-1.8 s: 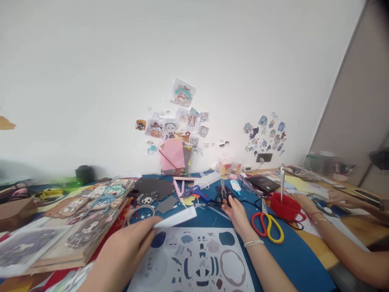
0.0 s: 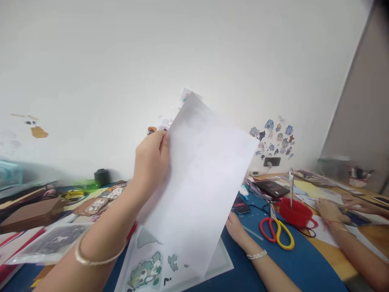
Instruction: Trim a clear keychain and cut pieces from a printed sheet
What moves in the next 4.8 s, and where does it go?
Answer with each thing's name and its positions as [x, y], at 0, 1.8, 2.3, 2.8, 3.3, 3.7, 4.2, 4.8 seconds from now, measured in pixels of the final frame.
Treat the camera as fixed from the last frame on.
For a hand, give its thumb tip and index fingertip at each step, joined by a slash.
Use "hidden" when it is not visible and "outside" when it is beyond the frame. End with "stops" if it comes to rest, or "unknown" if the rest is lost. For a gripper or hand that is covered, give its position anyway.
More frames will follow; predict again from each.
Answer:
small black-handled scissors: hidden [240, 221] [240, 214] [231, 218] [238, 214] [241, 202] [244, 203] [240, 202]
printed sheet with blue-haired character parts: [194, 187] [188, 225] [191, 204] [185, 197] [185, 196] [185, 195] stops
right hand: [220, 209]/[216, 207] [231, 204]/[222, 209] [241, 199]/[233, 202] [233, 205]/[234, 213] [245, 200]/[239, 208] [245, 203]/[245, 202] [241, 203]/[245, 200] [240, 207]/[240, 203]

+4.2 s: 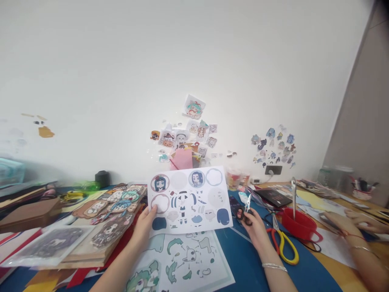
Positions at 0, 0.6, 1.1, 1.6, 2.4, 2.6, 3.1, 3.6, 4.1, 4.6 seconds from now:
right hand: [243, 212]/[247, 209] [242, 216]/[242, 212] [241, 216]/[239, 212] [241, 216]/[240, 212] stops

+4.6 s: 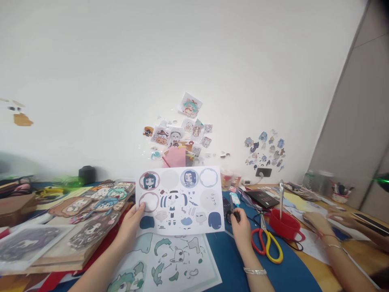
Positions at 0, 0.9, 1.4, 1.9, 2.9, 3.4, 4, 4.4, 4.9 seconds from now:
small black-handled scissors: [233, 212] [233, 212] [215, 213] [182, 215] [183, 214] [172, 225] [180, 221] stops
printed sheet with blue-haired character parts: [179, 200] [179, 198] [171, 188] [160, 181] [160, 180] [157, 177] [165, 180] [164, 180] [167, 183]
left hand: [147, 202]/[150, 201] [145, 202]/[148, 201] [139, 199]/[143, 195] [131, 196]/[134, 193] [128, 197]/[131, 192] [126, 195]/[129, 190] [130, 195]/[133, 190] [131, 194]/[133, 191] [134, 195]/[136, 191]
right hand: [233, 215]/[233, 212] [232, 214]/[233, 213] [213, 217]/[214, 211] [187, 222]/[179, 215] [182, 220]/[180, 215] [178, 236]/[171, 218] [175, 220]/[175, 215] [174, 225]/[176, 216] [173, 226]/[177, 217]

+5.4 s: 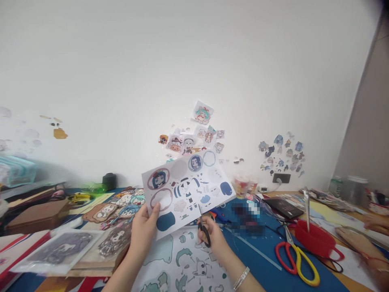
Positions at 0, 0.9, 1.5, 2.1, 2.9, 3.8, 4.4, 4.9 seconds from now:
printed sheet with blue-haired character parts: [187, 190] [177, 186] [187, 195] [191, 198] [191, 196] [194, 198] stops
left hand: [160, 203]/[159, 201] [155, 200]/[151, 201] [159, 202]/[157, 200] [166, 204]/[163, 203] [168, 205]/[165, 203] [171, 206]/[167, 203] stops

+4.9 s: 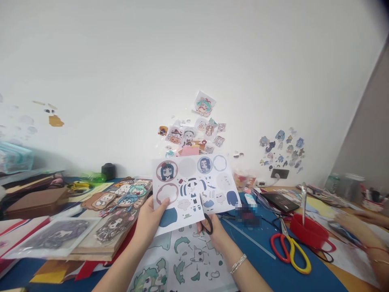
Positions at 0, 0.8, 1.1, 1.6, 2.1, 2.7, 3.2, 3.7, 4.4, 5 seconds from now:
small black-handled scissors: [205, 217] [199, 227] [207, 222] [205, 230] [211, 221] [213, 221] [213, 219] [211, 216] stops
printed sheet with blue-haired character parts: [194, 190] [189, 190] [195, 192] [189, 190] [195, 192] [197, 196] stops
left hand: [169, 197]/[166, 195] [164, 194]/[163, 193] [168, 196]/[168, 196] [164, 194]/[164, 194] [169, 197]/[168, 197] [172, 199]/[171, 198] [174, 202]/[173, 201] stops
right hand: [201, 216]/[199, 229] [197, 226]/[191, 230] [206, 218]/[199, 227] [211, 230]/[195, 234] [217, 223]/[201, 227] [218, 221]/[203, 227] [215, 217]/[203, 224] [210, 212]/[199, 217] [209, 210]/[198, 210] [210, 210]/[199, 207]

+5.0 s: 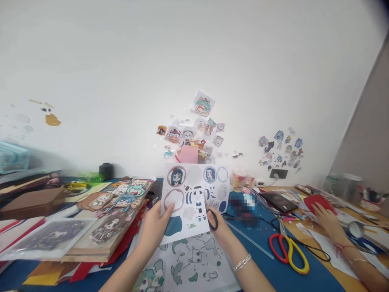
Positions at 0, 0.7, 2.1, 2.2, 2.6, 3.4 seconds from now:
left hand: [174, 203]/[173, 200] [175, 203]/[174, 201] [178, 205]/[177, 203] [178, 205]/[176, 203] [178, 204]/[177, 203] [177, 204]/[177, 207]

